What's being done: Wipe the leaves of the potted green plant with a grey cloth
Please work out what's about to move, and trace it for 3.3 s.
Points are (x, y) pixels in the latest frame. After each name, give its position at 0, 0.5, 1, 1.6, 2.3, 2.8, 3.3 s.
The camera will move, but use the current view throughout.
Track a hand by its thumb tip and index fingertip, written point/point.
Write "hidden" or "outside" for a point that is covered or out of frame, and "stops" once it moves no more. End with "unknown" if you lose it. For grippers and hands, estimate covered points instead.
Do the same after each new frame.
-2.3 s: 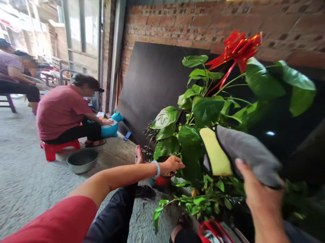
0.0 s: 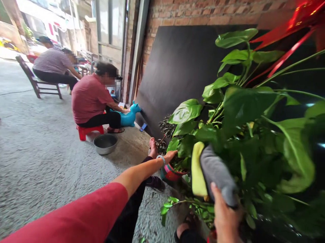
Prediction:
grey and yellow-green cloth: hidden (224, 166) (219, 225) (183, 193) (216, 140) (177, 185) (176, 167)

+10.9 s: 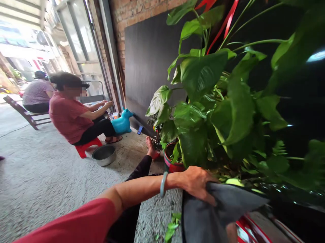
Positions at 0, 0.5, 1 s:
grey and yellow-green cloth: (217, 211) (263, 175) (188, 214)
left hand: (215, 208)/(216, 193) (255, 169)/(277, 147) (188, 206)/(193, 207)

